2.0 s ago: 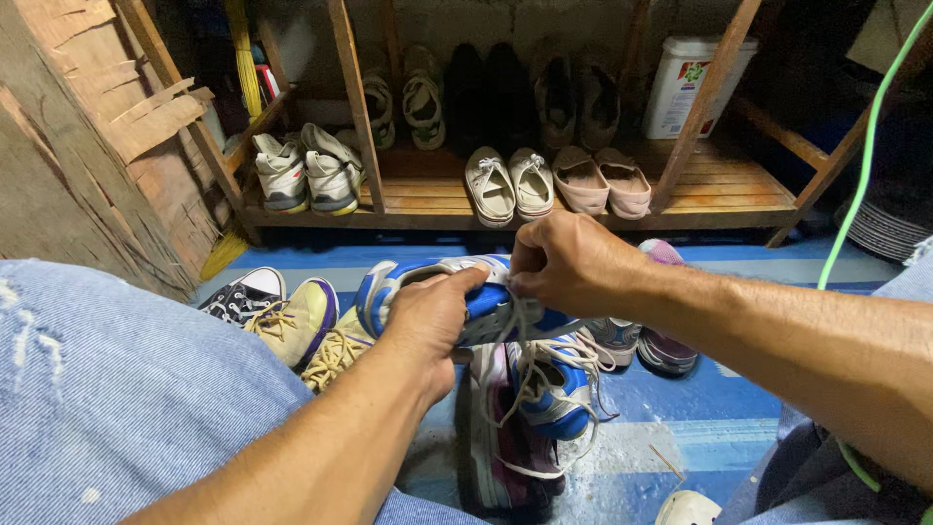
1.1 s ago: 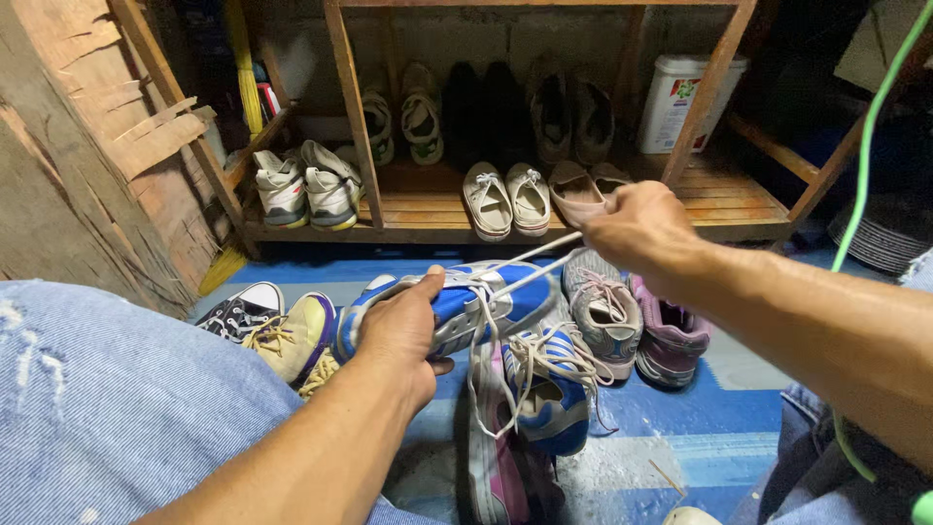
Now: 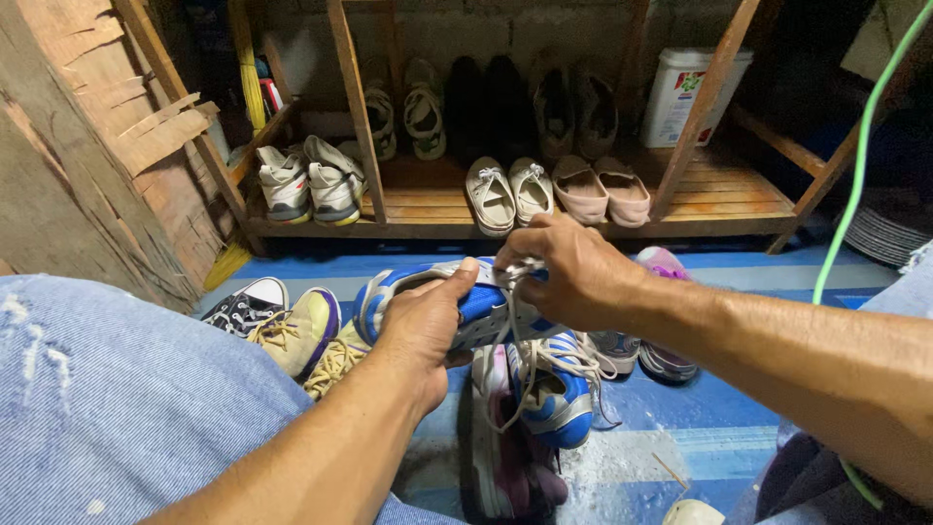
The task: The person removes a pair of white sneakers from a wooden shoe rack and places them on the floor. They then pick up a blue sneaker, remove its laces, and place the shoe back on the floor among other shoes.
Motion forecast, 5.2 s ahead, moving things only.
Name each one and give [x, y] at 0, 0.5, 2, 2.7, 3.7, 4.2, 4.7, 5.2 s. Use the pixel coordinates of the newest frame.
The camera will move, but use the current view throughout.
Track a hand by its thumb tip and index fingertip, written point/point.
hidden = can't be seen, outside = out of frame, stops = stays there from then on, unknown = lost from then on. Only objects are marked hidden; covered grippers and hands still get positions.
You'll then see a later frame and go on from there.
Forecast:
blue and white sneaker: [469, 303] [473, 302] [464, 295] [466, 291] [447, 303] [422, 300] [462, 298] [440, 297]
white shoelace: [510, 299] [510, 295] [512, 295] [498, 280] [487, 287] [469, 275] [511, 292] [487, 287]
left hand: [471, 264]/[480, 284] [463, 260]/[477, 278] [471, 293]/[473, 269] [438, 262]/[435, 270] [424, 267]/[425, 280] [388, 268]/[389, 280] [451, 254]/[455, 271] [402, 266]/[419, 278]
right hand: [522, 287]/[507, 263] [576, 227]/[579, 222] [510, 269]/[522, 282] [532, 254]/[555, 256] [543, 247]/[538, 215] [613, 219]/[609, 228] [529, 271]/[512, 252] [568, 243]/[555, 236]

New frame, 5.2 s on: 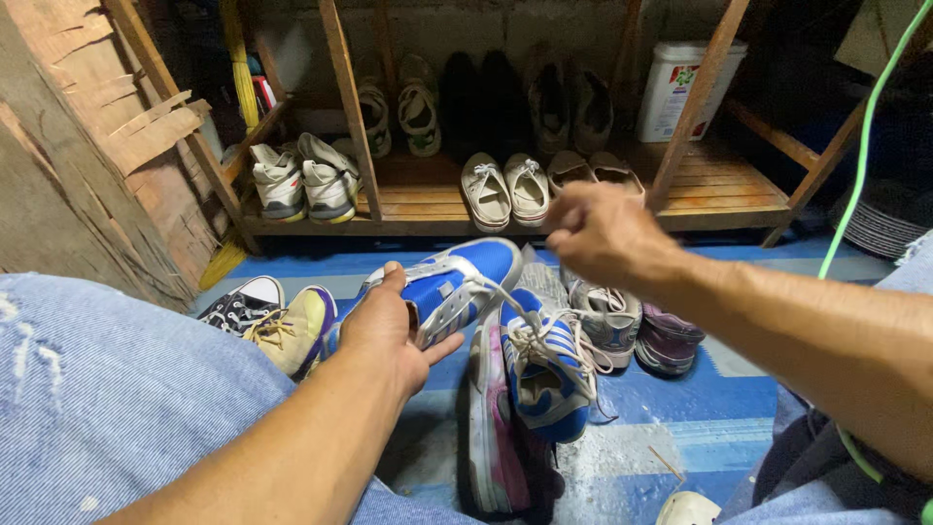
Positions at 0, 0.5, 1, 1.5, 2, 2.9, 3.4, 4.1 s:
blue and white sneaker: [434, 295] [441, 288] [444, 284] [386, 285] [449, 272] [423, 269] [489, 281] [519, 346]
white shoelace: [481, 284] [495, 280] [499, 291] [459, 260] [488, 270] [598, 380] [611, 430] [611, 430]
left hand: [396, 264]/[413, 276] [402, 254]/[423, 264] [407, 251]/[425, 261] [341, 270]/[363, 278] [395, 252]/[424, 258] [365, 269]/[398, 265] [453, 250]/[473, 258] [496, 236]/[485, 207]
right hand: [562, 239]/[549, 232] [504, 276]/[517, 278] [506, 284]/[522, 298] [603, 203]/[611, 220] [510, 287]/[526, 278] [541, 277]/[556, 285] [524, 230]/[506, 253] [520, 257]/[494, 285]

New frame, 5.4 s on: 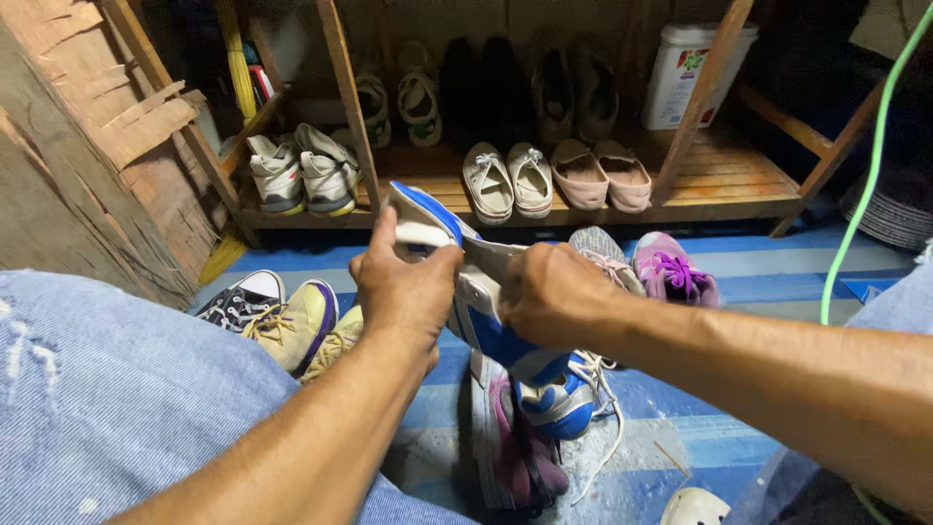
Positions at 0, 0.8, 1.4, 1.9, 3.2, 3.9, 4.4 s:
blue and white sneaker: [481, 299] [410, 298] [359, 297] [421, 366] [442, 415] stops
blue and white sneaker: [557, 394] [557, 394] [557, 394] [557, 394] [557, 394] [541, 328] [511, 291]
beige insole: [490, 258] [512, 230] [532, 255] [520, 278] [455, 328] [450, 348] [457, 357]
white shoelace: [555, 334] [555, 334] [555, 334] [555, 334] [555, 334] [548, 321] [511, 276]
left hand: [455, 255]/[386, 206] [384, 267]/[310, 221] [406, 281]/[440, 205] [410, 308]/[383, 280] [427, 320]/[437, 334] [446, 369]/[429, 371] [507, 305]/[496, 315]
right hand: [508, 300]/[511, 306] [567, 203]/[568, 210] [546, 293]/[545, 287] [541, 293]/[519, 293] [484, 362]/[455, 353] [555, 362]/[562, 366] [532, 297]/[537, 324]

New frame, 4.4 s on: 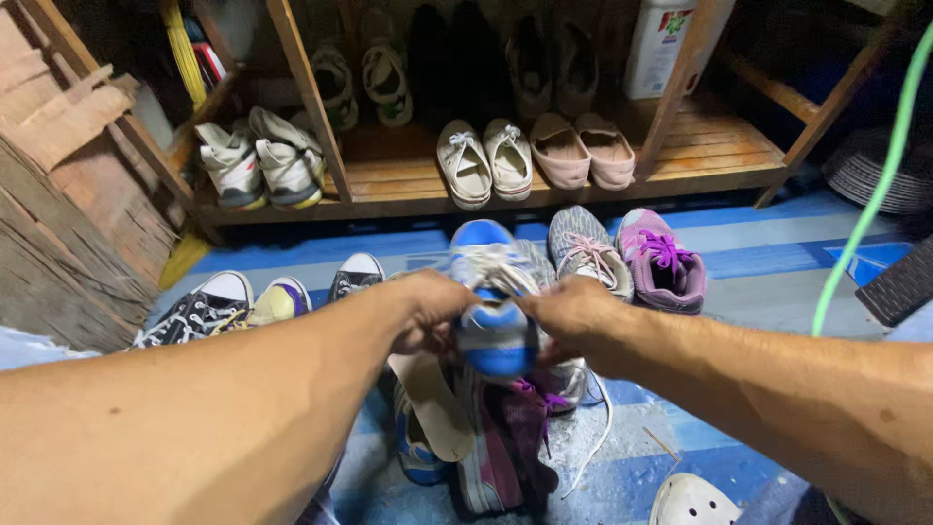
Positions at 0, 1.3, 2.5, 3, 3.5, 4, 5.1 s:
blue and white sneaker: [491, 299] [486, 328] [515, 371] stops
white shoelace: [604, 423] [611, 404] [555, 283] [548, 205] [466, 82] [451, 204] [430, 120]
white shoelace: [494, 271] [489, 297] [525, 349] stops
left hand: [492, 301]/[480, 312] [477, 323]/[459, 323] [515, 346]/[478, 325] [505, 122]/[500, 107] [474, 104]/[493, 151] [442, 282]/[426, 282] [435, 144]/[437, 172]
right hand: [518, 292]/[524, 321] [581, 373]/[564, 369] [567, 183]/[556, 188] [523, 66]/[511, 64] [555, 8]/[549, 7] [523, 84]/[520, 99] [589, 19]/[591, 33]

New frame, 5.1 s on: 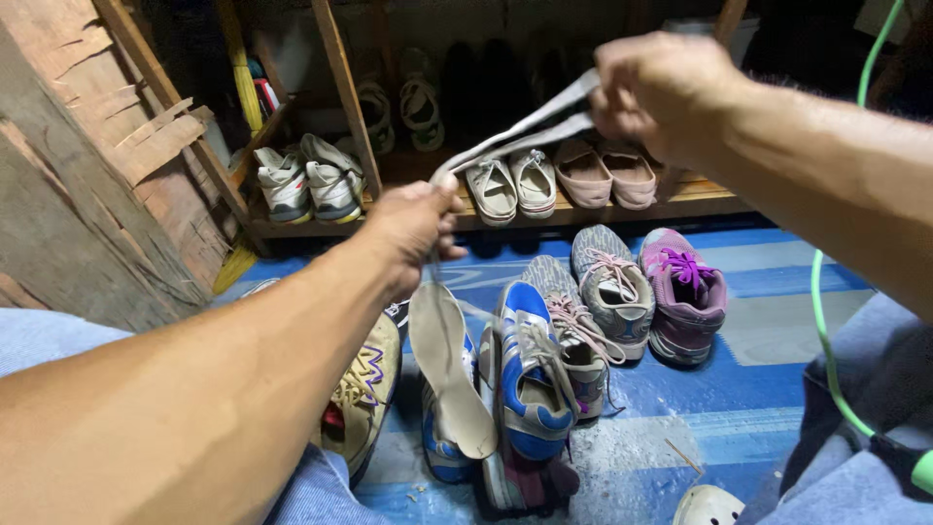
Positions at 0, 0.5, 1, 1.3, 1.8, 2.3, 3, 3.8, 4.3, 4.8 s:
blue and white sneaker: [531, 370] [531, 370] [531, 370] [531, 370] [519, 370] [528, 374] [484, 262] [464, 313] [468, 315] [478, 343]
white shoelace: [459, 163] [413, 246] [412, 310] [421, 304] [430, 345] [435, 341] [417, 428] stops
white shoelace: [539, 347] [539, 347] [539, 347] [539, 348] [538, 348] [538, 349] [492, 233] [495, 259] [472, 276] [491, 287]
left hand: [460, 178]/[461, 202] [413, 176]/[414, 193] [371, 283]/[374, 282] [405, 281]/[405, 274] [437, 288]/[442, 297] [461, 257]/[448, 262] [491, 264]/[480, 279] [462, 308]/[464, 302] [464, 303]/[456, 300] [480, 330]/[471, 323]
right hand: [588, 77]/[591, 88] [511, 212]/[512, 216] [514, 300]/[519, 299] [512, 355]/[515, 353] [523, 406]/[531, 376] [559, 447]/[559, 444] [512, 315]/[508, 282] [577, 196]/[570, 210] [563, 227]/[559, 181] [499, 253]/[496, 279]

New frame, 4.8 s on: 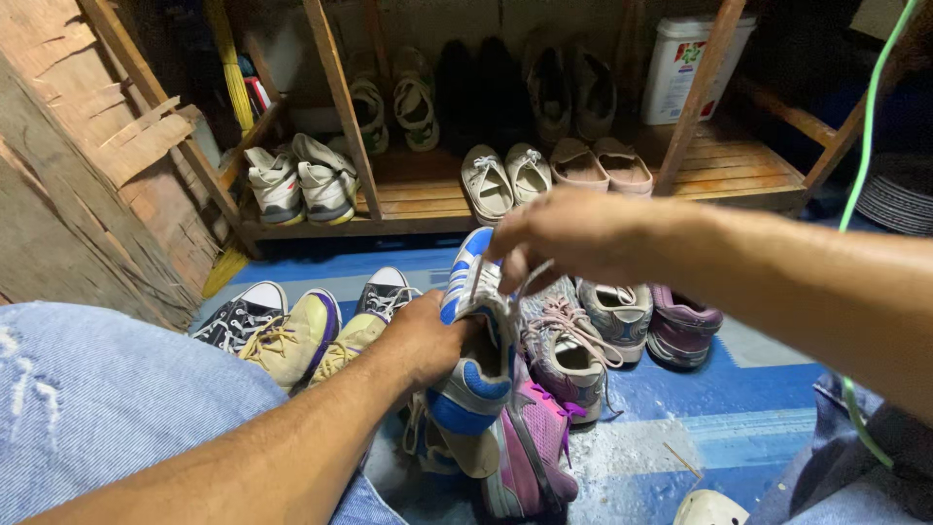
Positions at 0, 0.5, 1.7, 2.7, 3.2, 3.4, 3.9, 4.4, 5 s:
blue and white sneaker: [475, 335] [490, 344] [483, 289] [485, 307] [483, 307] [482, 303] [487, 318] [477, 311] [475, 312]
white shoelace: [487, 277] [503, 264] [490, 224] [469, 261] [468, 258] [485, 255] [474, 265] [483, 258] [477, 265]
left hand: [477, 323]/[468, 316] [489, 330]/[480, 329] [465, 273]/[456, 268] [463, 289]/[459, 284] [464, 286]/[459, 284] [461, 284]/[458, 284] [468, 290]/[465, 297] [456, 286]/[451, 286] [456, 288]/[449, 298]
right hand: [495, 244]/[492, 270] [530, 190]/[530, 123] [548, 176]/[548, 181] [494, 270]/[498, 265] [480, 266]/[496, 270] [526, 222]/[535, 232] [487, 282]/[494, 267] [559, 201]/[566, 191] [568, 209]/[581, 217]

